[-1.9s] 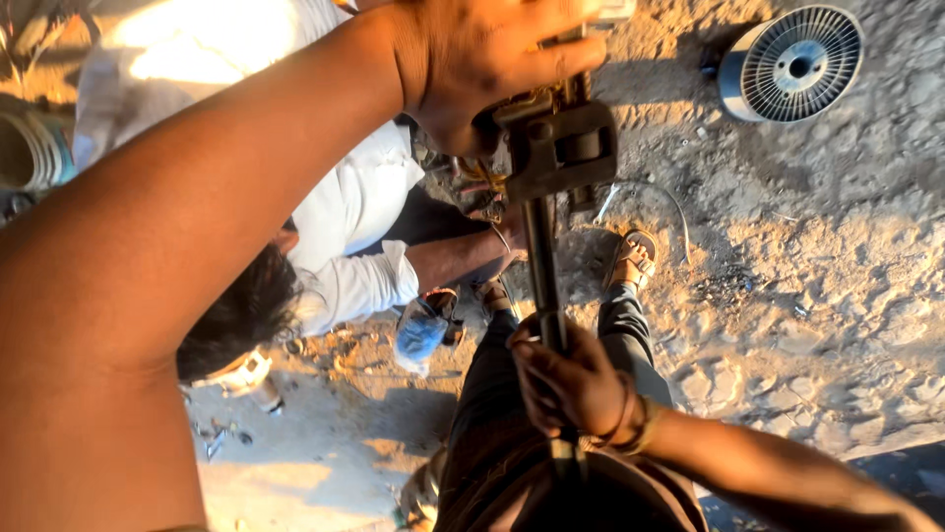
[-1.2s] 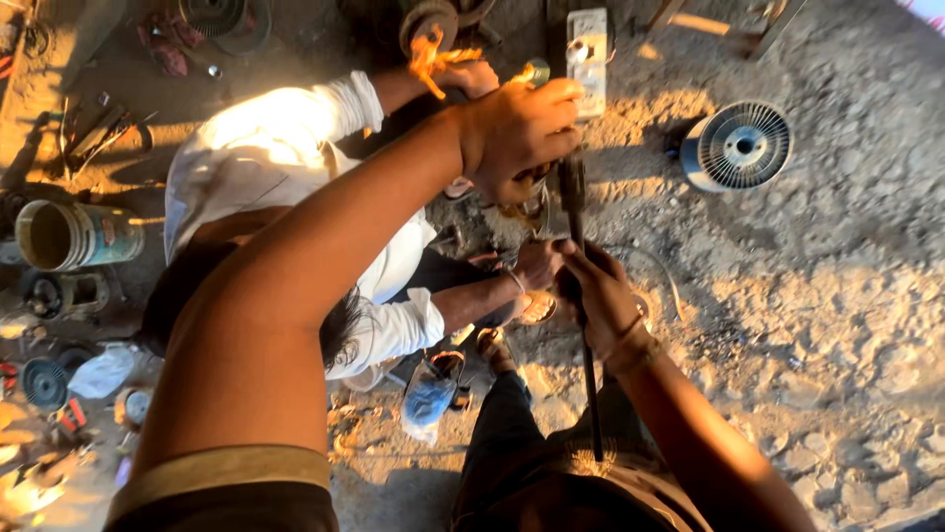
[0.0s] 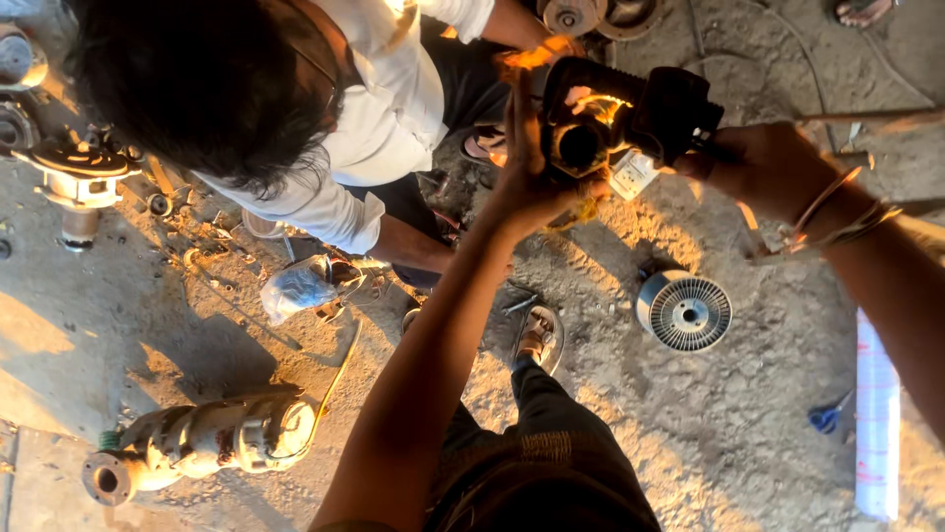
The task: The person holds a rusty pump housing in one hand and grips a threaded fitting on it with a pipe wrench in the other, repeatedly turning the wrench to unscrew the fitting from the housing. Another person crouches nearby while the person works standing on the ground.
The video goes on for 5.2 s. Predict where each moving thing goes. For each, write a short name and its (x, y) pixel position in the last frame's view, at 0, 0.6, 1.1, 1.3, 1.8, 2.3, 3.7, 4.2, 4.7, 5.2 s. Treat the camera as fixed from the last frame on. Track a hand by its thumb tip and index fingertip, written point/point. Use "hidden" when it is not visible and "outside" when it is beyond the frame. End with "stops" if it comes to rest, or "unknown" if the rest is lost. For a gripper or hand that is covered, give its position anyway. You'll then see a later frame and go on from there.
large pipe wrench: (694, 136) (693, 182) (661, 209) (655, 216) (678, 201) (684, 146) (703, 157) (707, 143) (702, 154) (711, 153)
rusty threaded pipe fitting: (577, 146) (584, 153) (571, 144) (567, 151) (573, 154) (577, 174) (597, 206) hidden hidden hidden
left hand: (611, 188)/(518, 67) (614, 194)/(562, 89) (596, 191)/(557, 81) (587, 199)/(556, 88) (592, 206)/(559, 100) (601, 215)/(518, 92) (602, 248)/(543, 115) (627, 205)/(608, 94) (646, 203)/(617, 102) (632, 173)/(637, 80)
right hand: (683, 167)/(694, 171) (675, 216)/(702, 232) (652, 241)/(663, 260) (653, 252)/(650, 258) (669, 242)/(673, 247) (695, 194)/(704, 189) (723, 195)/(726, 157) (724, 175)/(737, 148) (723, 184)/(741, 162) (720, 191)/(745, 174)

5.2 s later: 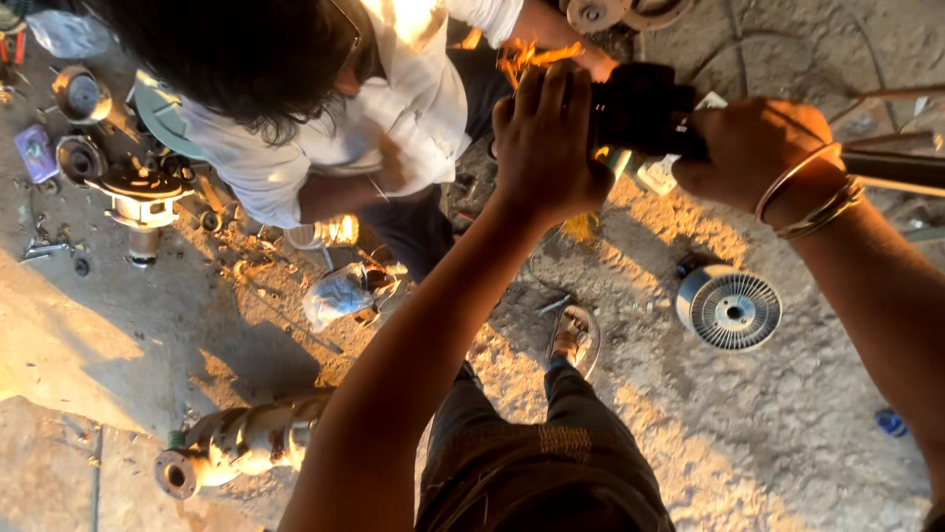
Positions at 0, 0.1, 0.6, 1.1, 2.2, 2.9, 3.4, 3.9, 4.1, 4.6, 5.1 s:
large pipe wrench: (672, 133) (678, 135) (744, 125) (857, 184) outside outside (898, 86) (873, 108) (893, 101) (944, 188) outside
left hand: (592, 157)/(583, 67) (598, 157)/(592, 68) (651, 152)/(654, 59) (764, 163)/(828, 48) outside outside outside outside outside outside outside
right hand: (689, 171)/(715, 152) (693, 173)/(717, 154) (766, 154)/(782, 129) (835, 223)/(852, 217) (938, 216)/outside outside (854, 188)/(855, 190) (819, 203)/(814, 187) (902, 167)/(856, 184) (881, 233)/(869, 278) (869, 234)/(861, 267)

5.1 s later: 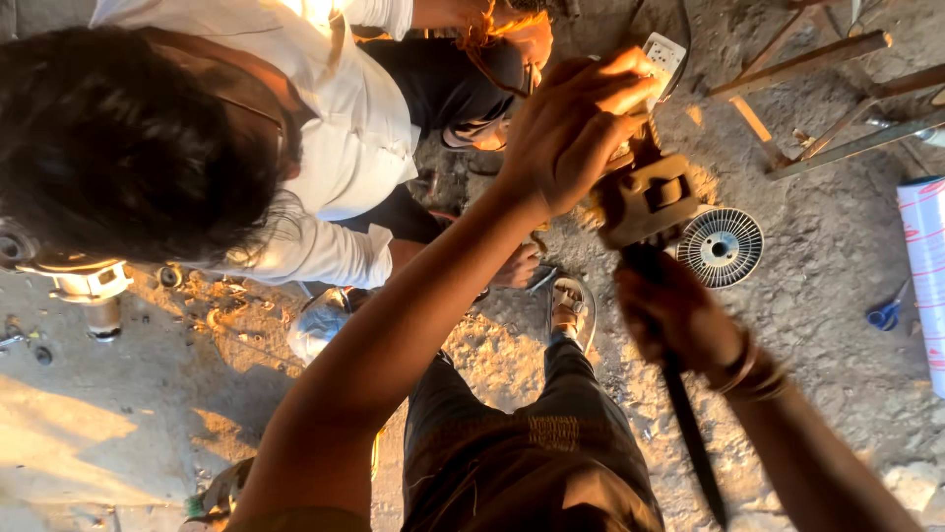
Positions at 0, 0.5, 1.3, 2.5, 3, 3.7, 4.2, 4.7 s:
large pipe wrench: (642, 245) (650, 212) (611, 252) (582, 237) (579, 237) (538, 233) (533, 260) (494, 247)
left hand: (624, 121)/(644, 96) (620, 125)/(621, 61) (639, 135)/(652, 98) (614, 74)/(637, 51) (676, 126)/(660, 48) (633, 147)/(601, 88) (647, 190)/(633, 107) (611, 230)/(644, 157)
right hand: (624, 273)/(627, 288) (648, 248)/(669, 276) (589, 278)/(593, 288) (547, 257)/(552, 275) (543, 253)/(546, 267) (499, 274)/(488, 266) (480, 293)/(473, 290) (431, 245)/(419, 286)

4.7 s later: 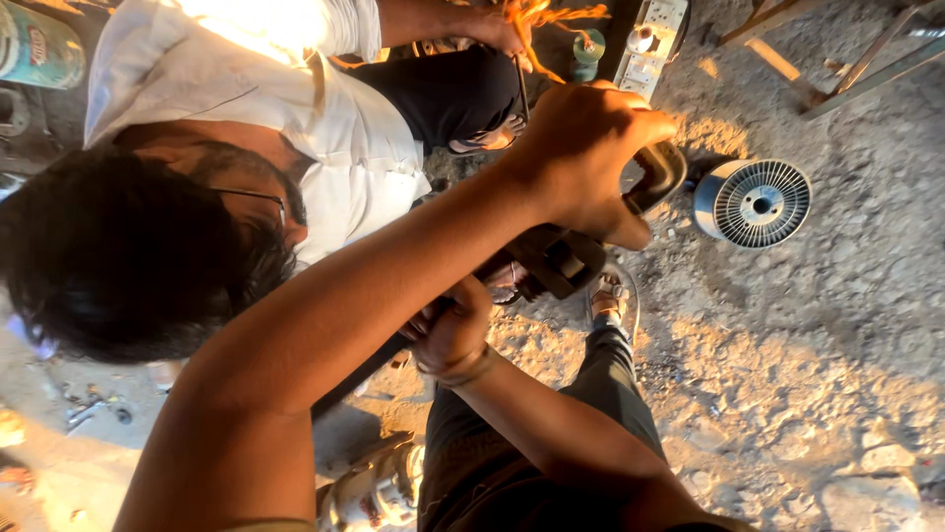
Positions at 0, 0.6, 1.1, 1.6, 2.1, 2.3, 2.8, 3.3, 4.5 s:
large pipe wrench: (509, 259) (585, 253) (711, 146) (688, 6) (701, 29) outside (735, 19) (651, 36) (661, 88)
rusty threaded pipe fitting: hidden hidden (573, 132) (566, 117) (561, 140) (590, 123) (602, 134) hidden hidden
left hand: (627, 221)/(649, 140) (678, 166)/(663, 98) (536, 118)/(520, 89) (602, 153)/(507, 103) (601, 171)/(475, 108) (625, 160)/(496, 80) (636, 178)/(507, 77) (622, 175)/(515, 92) (606, 186)/(524, 103)
right hand: (448, 266)/(442, 308) (606, 260)/(541, 282) (714, 156)/(711, 198) (699, 79)/(697, 37) (710, 84)/(760, 38) (757, 65)/(798, 27) (756, 48)/(790, 10) (678, 56)/(695, 20) (662, 130)/(718, 112)

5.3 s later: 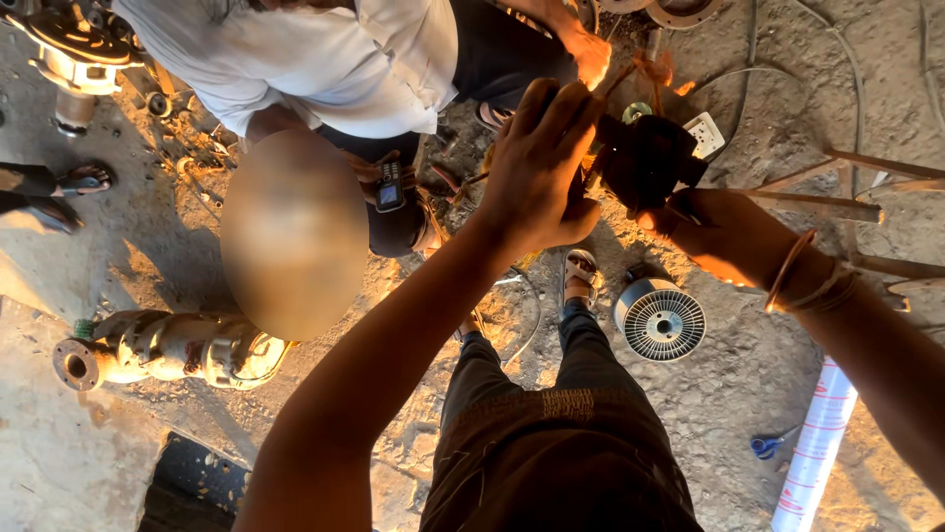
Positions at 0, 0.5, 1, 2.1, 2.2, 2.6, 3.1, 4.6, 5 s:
large pipe wrench: (661, 192) (652, 202) (657, 188) (680, 166) (690, 155) (684, 112) (681, 131) (682, 202) (676, 204)
left hand: (591, 201)/(599, 100) (586, 208)/(603, 103) (596, 193)/(608, 89) (629, 191)/(595, 55) (627, 183)/(574, 54) (616, 165)/(529, 63) (643, 166)/(566, 83) (608, 178)/(574, 93) (596, 209)/(603, 91)
right hand: (648, 220)/(668, 239) (649, 236)/(658, 249) (634, 218)/(643, 215) (657, 211)/(645, 186) (673, 209)/(655, 177) (673, 166)/(676, 147) (666, 178)/(697, 186) (660, 235)/(698, 260) (660, 235)/(683, 255)

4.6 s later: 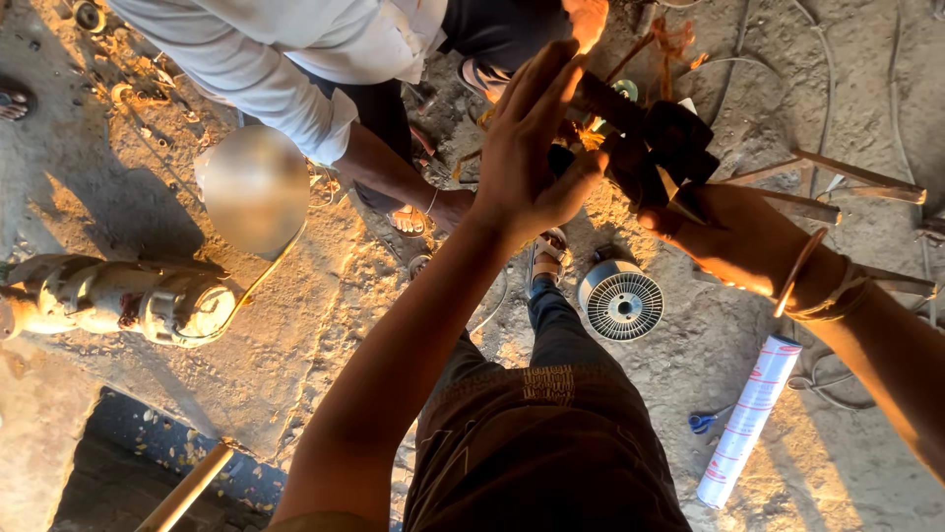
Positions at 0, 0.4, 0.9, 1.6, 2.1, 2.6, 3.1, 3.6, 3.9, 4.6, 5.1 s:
large pipe wrench: (667, 185) (660, 186) (646, 205) (648, 229) (634, 249) (589, 282) (555, 290) (545, 290) (658, 290) (638, 100) (685, 117)
rusty threaded pipe fitting: (561, 163) hidden hidden hidden hidden hidden hidden hidden (604, 164) (553, 113) (563, 120)
left hand: (600, 153)/(573, 59) (580, 185)/(604, 59) (567, 185)/(597, 87) (566, 188)/(636, 87) (578, 202)/(648, 108) (578, 223)/(672, 170) (566, 207)/(671, 211) (556, 199)/(694, 208) (593, 211)/(674, 58) (592, 148)/(526, 53) (598, 152)/(525, 54)
right hand: (641, 217)/(673, 244) (640, 217)/(659, 238) (621, 227)/(628, 239) (616, 241)/(609, 267) (604, 266)/(593, 281) (571, 287)/(547, 306) (544, 276)/(507, 303) (536, 277)/(509, 301) (636, 280)/(621, 312) (595, 90)/(612, 111) (670, 148)/(692, 162)

